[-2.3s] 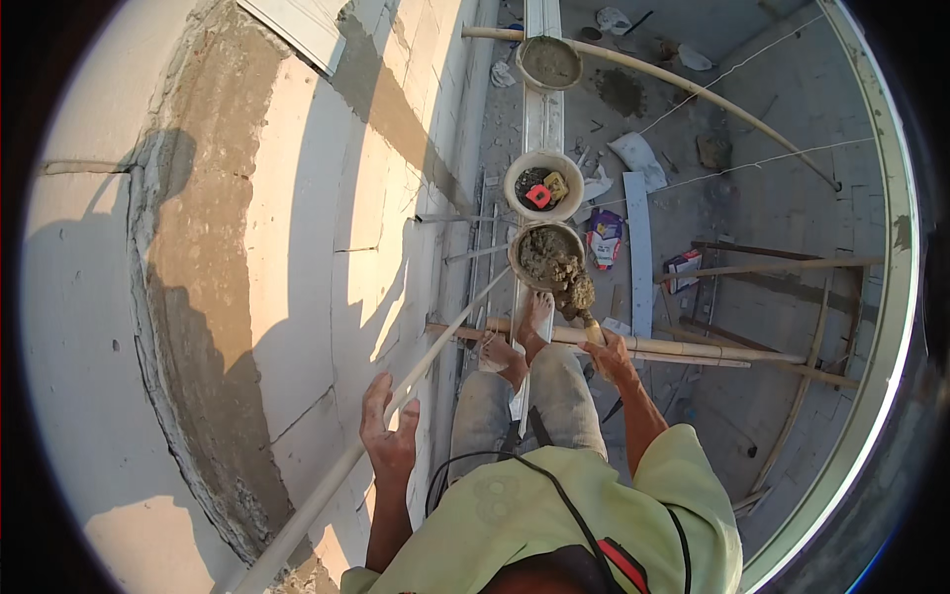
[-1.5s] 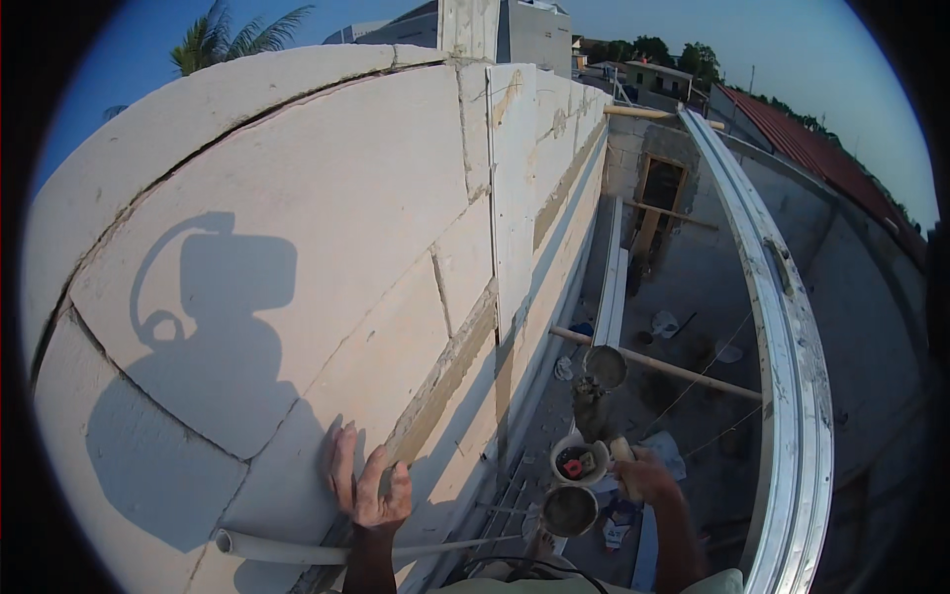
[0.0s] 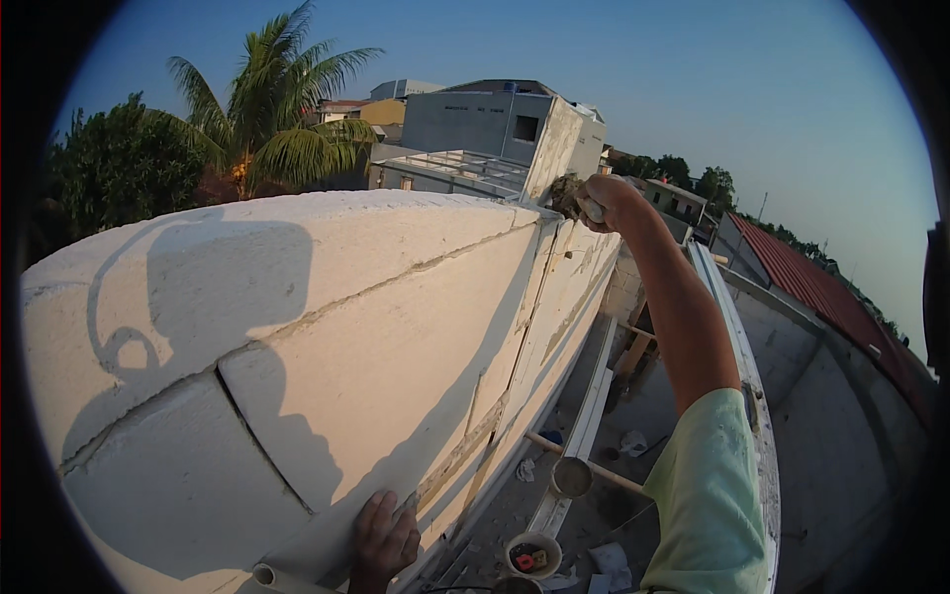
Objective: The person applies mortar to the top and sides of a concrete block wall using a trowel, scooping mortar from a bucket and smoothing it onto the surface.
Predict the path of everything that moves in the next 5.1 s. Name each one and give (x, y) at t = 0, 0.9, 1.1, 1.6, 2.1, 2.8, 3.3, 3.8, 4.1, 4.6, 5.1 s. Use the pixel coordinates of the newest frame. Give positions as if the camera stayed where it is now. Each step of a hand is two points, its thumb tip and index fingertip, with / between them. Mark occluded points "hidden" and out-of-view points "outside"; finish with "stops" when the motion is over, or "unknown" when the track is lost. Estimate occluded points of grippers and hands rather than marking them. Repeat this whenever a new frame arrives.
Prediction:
wooden-handled masonry trowel: (576, 200) (571, 195) (564, 193) (597, 185) (593, 391) outside outside outside outside outside outside
left hand: (411, 525)/(410, 515) (413, 528)/(413, 517) (412, 529)/(412, 517) (407, 525)/(408, 514) (389, 527)/(390, 516) outside outside outside outside outside outside
right hand: (577, 187)/(578, 191) (577, 180)/(574, 182) (571, 181)/(569, 185) (599, 179)/(599, 190) (595, 432)/(590, 418) outside outside outside outside outside outside

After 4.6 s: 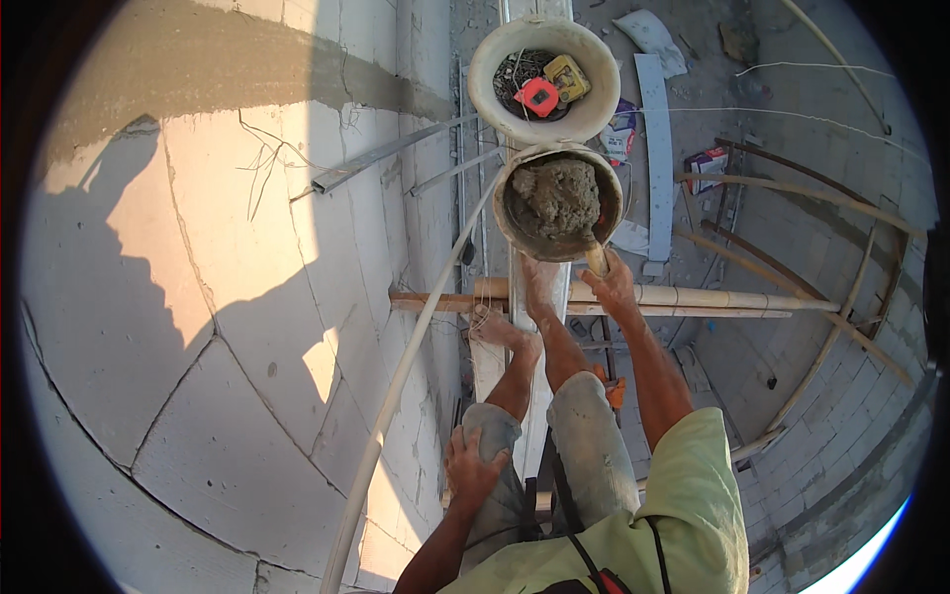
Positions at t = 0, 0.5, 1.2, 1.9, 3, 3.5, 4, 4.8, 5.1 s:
wooden-handled masonry trowel: (579, 226) (622, 282) (698, 465) hidden hidden hidden hidden hidden hidden
left hand: (505, 454)/(478, 428) (487, 472)/(458, 447) unknown
right hand: (581, 274)/(596, 258) (621, 346)/(640, 316) (667, 520)/(687, 501) unknown

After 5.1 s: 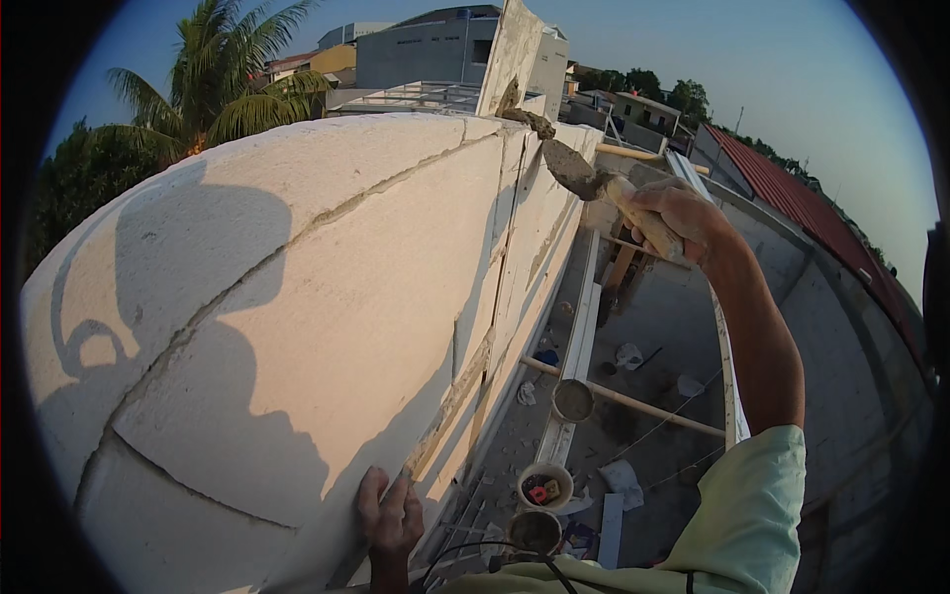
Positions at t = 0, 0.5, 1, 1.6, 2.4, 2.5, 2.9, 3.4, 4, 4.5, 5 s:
wooden-handled masonry trowel: (606, 190) (574, 101) (595, 294) (533, 334) (581, 231) (590, 195) (577, 130) (594, 122) (588, 494) (557, 570) (564, 581)
left hand: (407, 494)/(400, 483) (408, 494)/(402, 482) (395, 496)/(391, 485) (389, 495)/(383, 485) (392, 498)/(390, 487) (393, 496)/(392, 487) (396, 493)/(393, 484) (390, 492)/(387, 482) (430, 518)/(424, 502) (503, 529)/(489, 514) (525, 521)/(519, 512)
right hand: (630, 190)/(628, 208) (607, 128)/(611, 112) (574, 318)/(579, 318) (506, 343)/(508, 345) (567, 294)/(582, 269) (593, 264)/(609, 230) (628, 176)/(616, 143) (618, 193)/(624, 160) (573, 514)/(578, 515) (544, 576)/(544, 581) (547, 587)/(550, 593)

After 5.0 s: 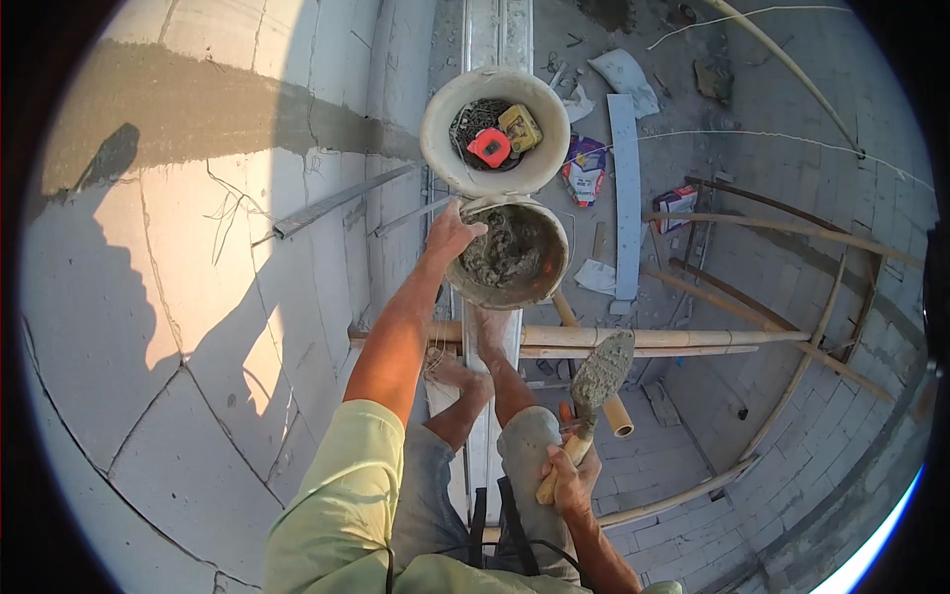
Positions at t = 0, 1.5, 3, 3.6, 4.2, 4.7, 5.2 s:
wooden-handled masonry trowel: (588, 408) (434, 546) hidden hidden hidden hidden hidden
mortar bucket with wire handle: (506, 252) (365, 574) hidden outside (205, 535) outside (327, 585)
left hand: (480, 228)/(461, 203) outside/(314, 567) outside outside (283, 578)/(296, 568) outside outside
right hand: (554, 447)/(564, 439) (479, 577)/(478, 537) unknown

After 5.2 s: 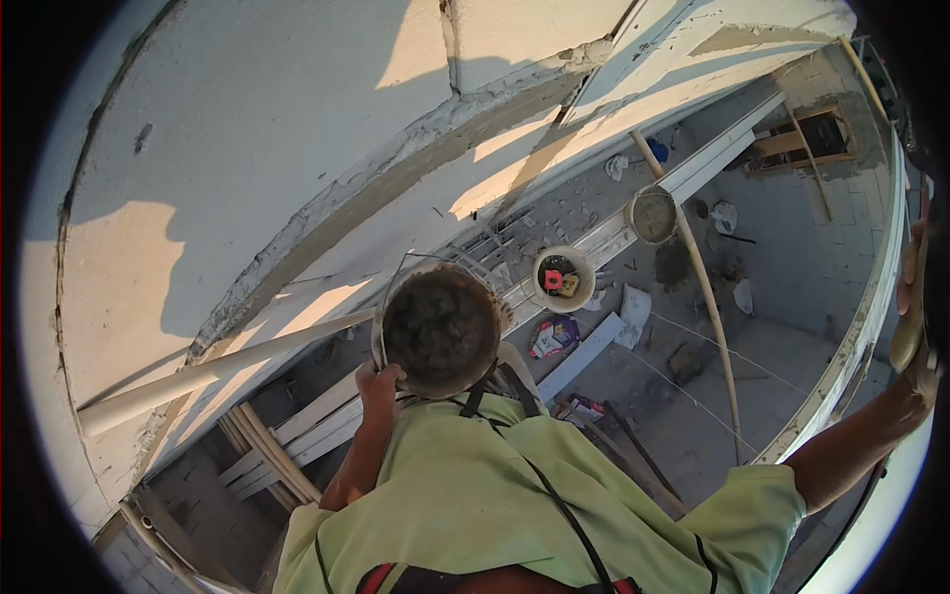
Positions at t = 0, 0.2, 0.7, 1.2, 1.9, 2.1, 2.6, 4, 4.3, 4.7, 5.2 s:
wooden-handled masonry trowel: (908, 282) (811, 225) (534, 321) (493, 331) (456, 337) (456, 337) (612, 347) hidden hidden (552, 337) (499, 327)
mortar bucket with wire handle: (438, 330) (430, 337) (437, 335) (432, 339) (424, 325) (424, 315) (454, 307) (480, 300) (469, 315) (467, 329) (444, 343)
left hand: (398, 370)/(398, 362) (399, 378)/(399, 372) (417, 366)/(418, 367) (413, 380)/(411, 367) (398, 374)/(397, 368) (395, 367)/(393, 359) (405, 347)/(404, 338) (428, 337)/(425, 332) (418, 357)/(419, 345) (421, 362)/(423, 355) (406, 374)/(408, 360)
right hand: (923, 275)/(907, 235) (822, 318)/(816, 271) (572, 347)/(566, 311) (520, 351)/(513, 321) (478, 368)/(475, 326) (487, 377)/(491, 329) (671, 433)/(687, 359) unknown

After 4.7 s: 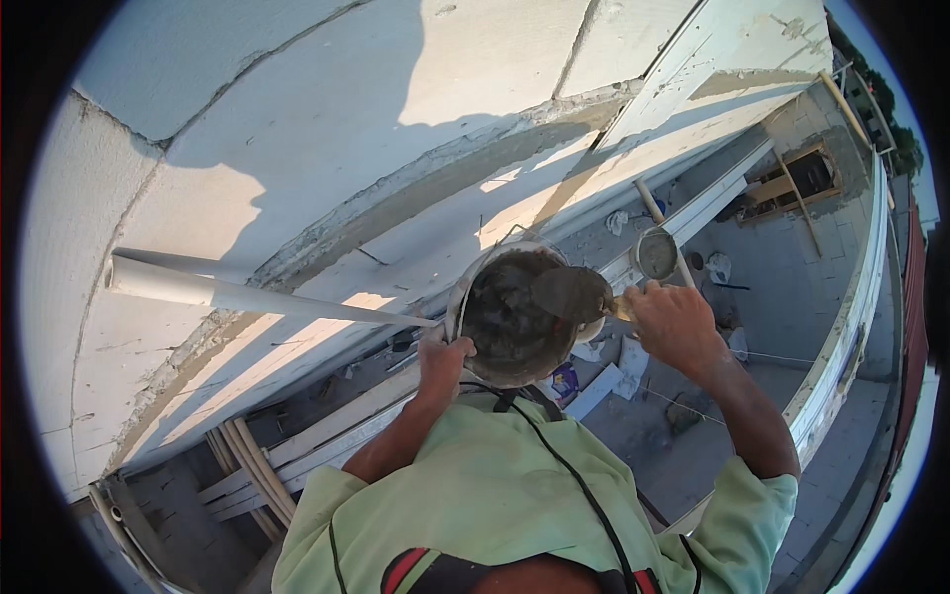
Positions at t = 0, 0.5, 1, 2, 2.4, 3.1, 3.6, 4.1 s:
wooden-handled masonry trowel: (600, 301) (539, 317) (523, 315) (789, 193) hidden hidden hidden (807, 24)
mortar bucket with wire handle: (514, 313) (494, 324) (497, 310) (528, 296) (545, 286) (544, 283) (541, 281) (514, 298)
left hand: (469, 345)/(470, 339) (455, 353)/(456, 343) (452, 343)/(453, 337) (473, 323)/(474, 314) (497, 310)/(492, 307) (498, 315)/(494, 312) (492, 327)/(488, 314) (466, 347)/(465, 330)
right hand: (645, 322)/(645, 298) (559, 334)/(564, 319) (524, 347)/(532, 319) (837, 271)/(837, 236) unknown

